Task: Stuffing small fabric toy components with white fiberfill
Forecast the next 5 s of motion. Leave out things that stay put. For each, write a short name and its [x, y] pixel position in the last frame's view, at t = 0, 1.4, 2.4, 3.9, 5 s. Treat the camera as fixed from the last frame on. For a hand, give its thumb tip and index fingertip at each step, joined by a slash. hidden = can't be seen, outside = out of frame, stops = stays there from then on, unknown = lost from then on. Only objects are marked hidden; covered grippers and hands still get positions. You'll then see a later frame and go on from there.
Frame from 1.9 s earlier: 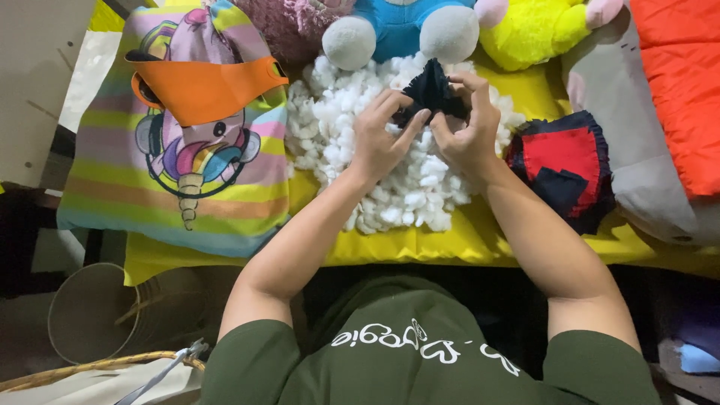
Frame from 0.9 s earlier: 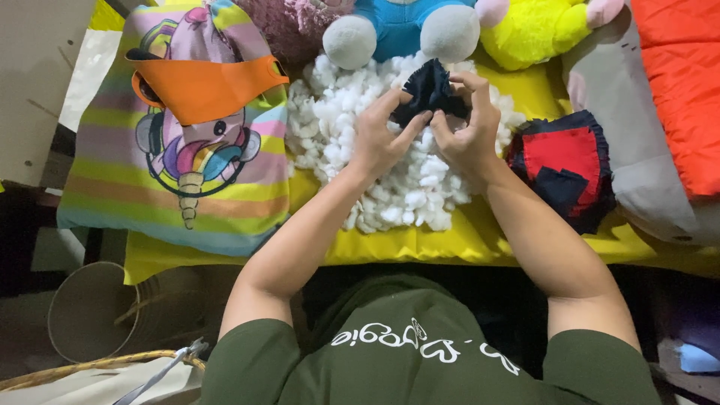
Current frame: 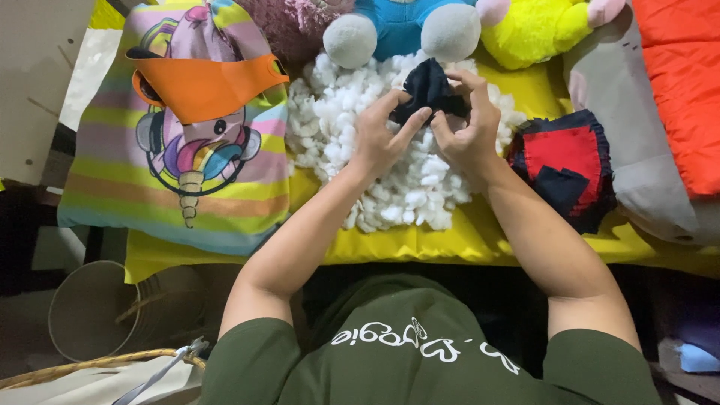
navy fabric toy piece: [429, 90] [421, 81] [417, 82] stops
right hand: [437, 111]/[448, 76] [439, 97]/[439, 96] [433, 100]/[432, 105] [434, 104]/[436, 100] [441, 93]/[447, 97]

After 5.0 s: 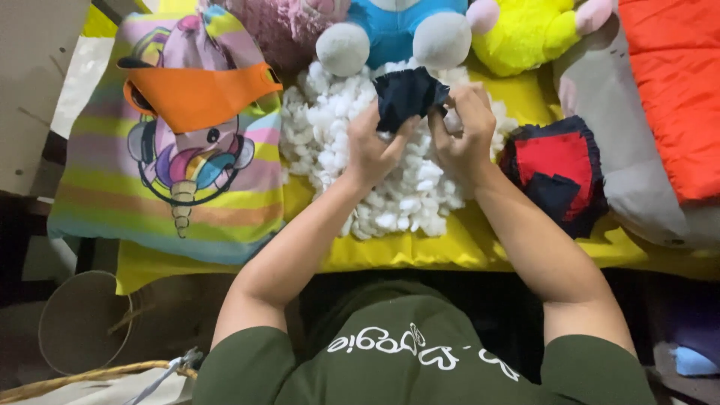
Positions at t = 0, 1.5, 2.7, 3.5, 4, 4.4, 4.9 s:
navy fabric toy piece: [407, 96] [420, 88] [424, 100] [429, 95] stops
left hand: [417, 116]/[401, 113] [407, 117]/[404, 124] [412, 120]/[398, 127] [410, 120]/[405, 122] [399, 118]/[405, 120] [411, 117]/[412, 118] [404, 111]/[405, 110]
right hand: [433, 102]/[439, 106] [427, 103]/[431, 109] [428, 122]/[433, 122] [435, 120]/[437, 119] [433, 114]/[433, 119] [428, 118]/[437, 122] [427, 113]/[433, 116]

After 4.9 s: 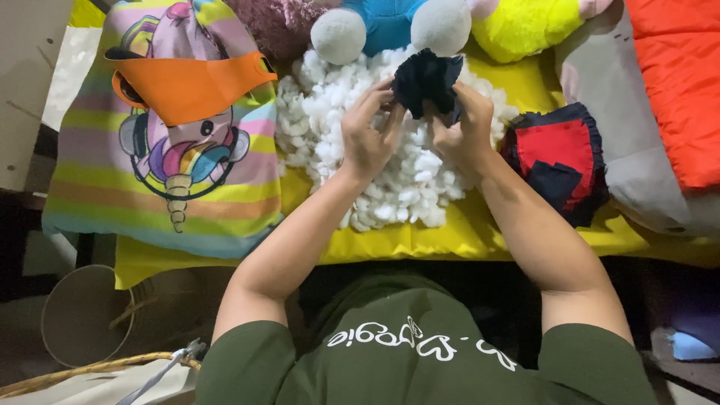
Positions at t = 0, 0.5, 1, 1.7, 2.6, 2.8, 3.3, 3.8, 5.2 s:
navy fabric toy piece: [428, 82] [473, 65] [443, 98] [444, 96] [413, 108] [408, 98] [423, 92] [425, 90] [417, 94]
left hand: [402, 99]/[403, 99] [390, 98]/[395, 97] [401, 105]/[400, 94] [412, 105]/[414, 97] [400, 106]/[399, 101] [397, 103]/[399, 105] [409, 108]/[402, 113] [409, 102]/[405, 114] [410, 104]/[400, 124]
right hand: [426, 101]/[432, 104] [461, 79]/[459, 87] [435, 87]/[448, 86] [435, 87]/[437, 78] [409, 112]/[416, 96] [431, 97]/[425, 91] [430, 94]/[433, 99] [430, 98]/[443, 85] [432, 98]/[431, 88]

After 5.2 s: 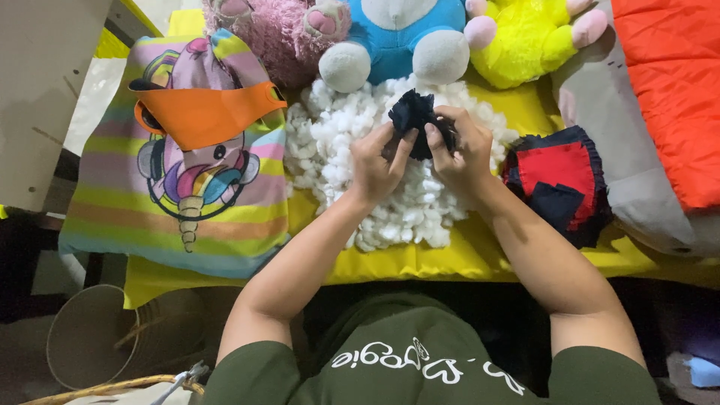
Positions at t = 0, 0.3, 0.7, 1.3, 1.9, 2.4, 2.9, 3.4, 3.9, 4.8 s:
left hand: [412, 129]/[403, 148] [413, 128]/[404, 147] [413, 129]/[404, 147] [413, 128]/[404, 146] [413, 129]/[406, 143] [412, 130]/[406, 144] [414, 132]/[407, 143] [413, 130]/[405, 145] [412, 130]/[405, 146] [403, 124]/[406, 133]

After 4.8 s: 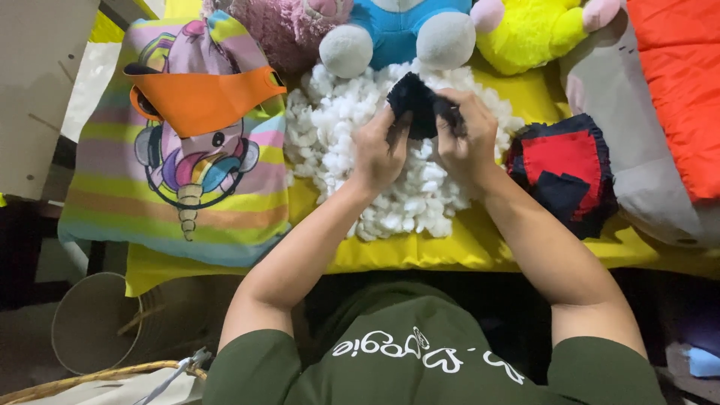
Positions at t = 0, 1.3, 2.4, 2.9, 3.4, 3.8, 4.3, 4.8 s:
navy fabric toy piece: [419, 106] [421, 114] [397, 109] [437, 106] [535, 78] [547, 75] [594, 154] [666, 195]
left hand: [406, 111]/[410, 121] [400, 123]/[405, 116] [389, 103]/[405, 123] [425, 128]/[418, 116] [434, 131]/[434, 131] [433, 130]/[434, 131] [436, 129]/[436, 130] [513, 173]/[512, 166]
right hand: [439, 107]/[434, 94] [427, 117]/[442, 77] [419, 132]/[412, 109] [450, 91]/[459, 87] [541, 56]/[563, 32] [554, 53]/[560, 34] [617, 142]/[629, 122] [692, 192]/outside

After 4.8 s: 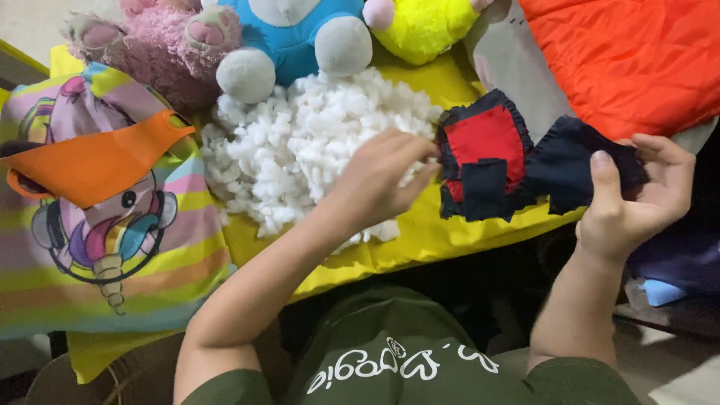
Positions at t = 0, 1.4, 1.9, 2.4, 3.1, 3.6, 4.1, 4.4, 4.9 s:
navy fabric toy piece: [576, 164] [605, 180] [584, 177] [481, 137] [431, 163] stops
red fabric toy piece: [486, 141] [498, 152] [498, 148] [382, 131] [325, 158] [320, 120] [323, 112] [314, 109] [322, 108]
small navy fabric rectangle: [485, 187] [642, 158] [613, 157] [491, 123] [385, 167] stops
left hand: [438, 170]/[436, 164] [480, 179]/[487, 144] [470, 140]/[484, 130] [357, 92]/[363, 88] [304, 130]/[306, 125] [285, 116]/[276, 91] [305, 120]/[303, 132] [307, 125]/[303, 140] [314, 133]/[308, 134]
right hand: [602, 153]/[637, 142] [617, 182]/[648, 178] [592, 179]/[616, 181] [500, 132]/[515, 97] [374, 124]/[352, 86] [340, 94]/[338, 92] [336, 113]/[342, 97] [307, 146]/[311, 138] [321, 138]/[319, 134]

